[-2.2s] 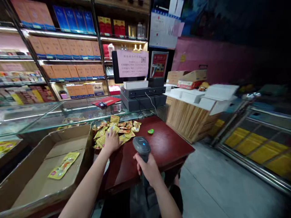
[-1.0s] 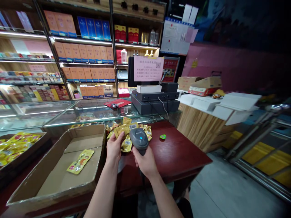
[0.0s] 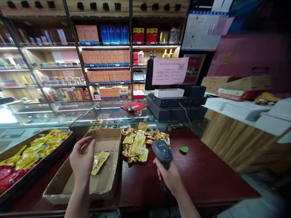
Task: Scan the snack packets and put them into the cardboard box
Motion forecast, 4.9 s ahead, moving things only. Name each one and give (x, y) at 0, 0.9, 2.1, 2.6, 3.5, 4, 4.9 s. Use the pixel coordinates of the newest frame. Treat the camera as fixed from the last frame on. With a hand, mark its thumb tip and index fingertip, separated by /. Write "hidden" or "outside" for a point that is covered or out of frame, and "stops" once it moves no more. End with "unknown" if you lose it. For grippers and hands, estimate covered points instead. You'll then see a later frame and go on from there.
gray handheld barcode scanner: (163, 154) (169, 154) hidden (158, 140) (155, 137) (169, 141) (167, 145)
yellow snack packet: hidden (134, 149) (143, 131) (142, 130) (115, 143) (94, 153) (94, 153)
right hand: (155, 159)/(155, 162) (160, 156)/(163, 164) unknown

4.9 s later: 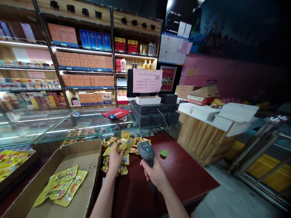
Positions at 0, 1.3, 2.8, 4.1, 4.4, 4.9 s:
gray handheld barcode scanner: (146, 153) (145, 155) (143, 152) (144, 163) stops
yellow snack packet: (125, 145) (130, 142) (75, 190) stops
left hand: (124, 151)/(123, 145) (127, 145)/(125, 143) (119, 147)/(117, 143) (127, 152)/(120, 154) stops
right hand: (140, 159)/(143, 163) (139, 161)/(142, 164) (136, 158)/(140, 161) (140, 170)/(141, 171) stops

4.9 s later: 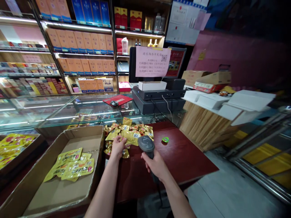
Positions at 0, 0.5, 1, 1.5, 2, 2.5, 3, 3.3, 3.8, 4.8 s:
gray handheld barcode scanner: (147, 147) (142, 145) (144, 145) (152, 146) (153, 148) (148, 151) (148, 151) (149, 151) (139, 147) (159, 150)
yellow snack packet: (130, 137) (93, 132) (79, 161) (79, 161) (79, 161) (79, 161) (79, 161) (79, 161) hidden hidden
yellow snack packet: hidden hidden hidden (114, 133) (119, 133) (129, 140) (131, 140) (131, 139) (90, 132) (63, 167)
left hand: (129, 136)/(122, 138) (86, 137)/(79, 137) (113, 134)/(113, 128) (114, 137)/(109, 133) (119, 138)/(115, 129) (130, 140)/(125, 138) (131, 140)/(126, 137) (131, 139)/(125, 136) (86, 136)/(80, 133) (127, 144)/(128, 141)
right hand: (142, 153)/(144, 154) (136, 151)/(139, 153) (138, 151)/(141, 153) (147, 152)/(149, 154) (147, 154)/(150, 156) (143, 158)/(145, 159) (143, 158)/(145, 160) (143, 158)/(146, 159) (132, 154)/(136, 156) (153, 155)/(155, 158)

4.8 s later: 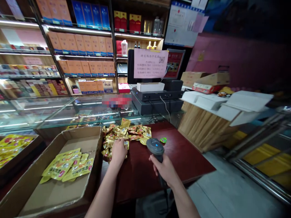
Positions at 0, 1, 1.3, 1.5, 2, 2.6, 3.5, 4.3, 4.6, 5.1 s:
gray handheld barcode scanner: (156, 150) (152, 151) (144, 156) (143, 156) (143, 154) (133, 148) (149, 151) (154, 153) (153, 154) (144, 155)
yellow snack packet: hidden (135, 148) (131, 144) (130, 144) (130, 143) (82, 144) (69, 157) stops
yellow snack packet: hidden hidden hidden hidden hidden hidden hidden (137, 148) (136, 148) (130, 142)
left hand: (125, 145)/(126, 141) (132, 151)/(129, 145) (128, 147)/(128, 143) (127, 147)/(128, 141) (126, 146)/(127, 141) (79, 142)/(79, 136) (129, 152)/(128, 146) (136, 149)/(132, 139) (133, 149)/(130, 140) (129, 143)/(125, 142)
right hand: (149, 155)/(152, 158) (147, 157)/(149, 160) (139, 163)/(141, 163) (138, 163)/(140, 163) (138, 162)/(140, 163) (127, 155)/(131, 156) (144, 158)/(146, 160) (149, 159)/(150, 161) (147, 159)/(149, 161) (139, 162)/(141, 165)

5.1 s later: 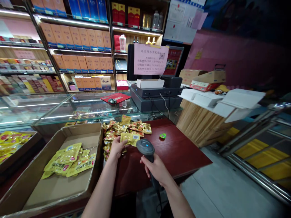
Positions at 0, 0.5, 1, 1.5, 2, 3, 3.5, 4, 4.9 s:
gray handheld barcode scanner: (146, 150) (146, 148) (146, 148) (131, 147) (154, 141) (155, 148) (142, 160) (144, 162) (125, 154)
yellow snack packet: (130, 139) (130, 140) (123, 131) (81, 168) stops
yellow snack packet: hidden hidden hidden hidden hidden (134, 138) (127, 137) (127, 139) (88, 161)
left hand: (130, 139)/(126, 138) (130, 139)/(125, 137) (122, 132)/(117, 131) (77, 133)/(71, 132) (127, 126)/(124, 124) (132, 139)/(131, 135) (130, 142)/(125, 140) (128, 145)/(125, 142) (71, 145)/(69, 142)
right hand: (141, 156)/(143, 159) (140, 154)/(142, 159) (139, 154)/(142, 157) (125, 154)/(129, 156) (148, 146)/(149, 150) (148, 153)/(150, 157) (135, 169)/(139, 170) (136, 170)/(140, 171) (118, 163)/(123, 163)

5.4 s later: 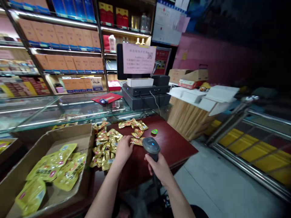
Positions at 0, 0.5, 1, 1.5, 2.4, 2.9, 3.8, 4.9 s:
gray handheld barcode scanner: (151, 148) (157, 150) (144, 151) (140, 152) (123, 151) (145, 150) (145, 144) (132, 137)
orange and gold snack packet: (136, 142) (138, 137) (131, 136) (133, 137) (97, 158) (69, 176) stops
small gold snack packet: hidden hidden hidden hidden (137, 132) (137, 132) (128, 131) (123, 132)
left hand: (132, 143)/(133, 138) (136, 139)/(138, 138) (135, 142)/(131, 140) (135, 144)/(133, 143) (56, 145)/(51, 142) (125, 138)/(125, 136) (132, 135)/(129, 134) (129, 135)/(128, 131)
right hand: (144, 154)/(147, 157) (151, 154)/(154, 158) (138, 157)/(140, 160) (134, 159)/(136, 160) (116, 159)/(121, 161) (138, 157)/(141, 160) (140, 150)/(142, 151) (127, 143)/(129, 144)

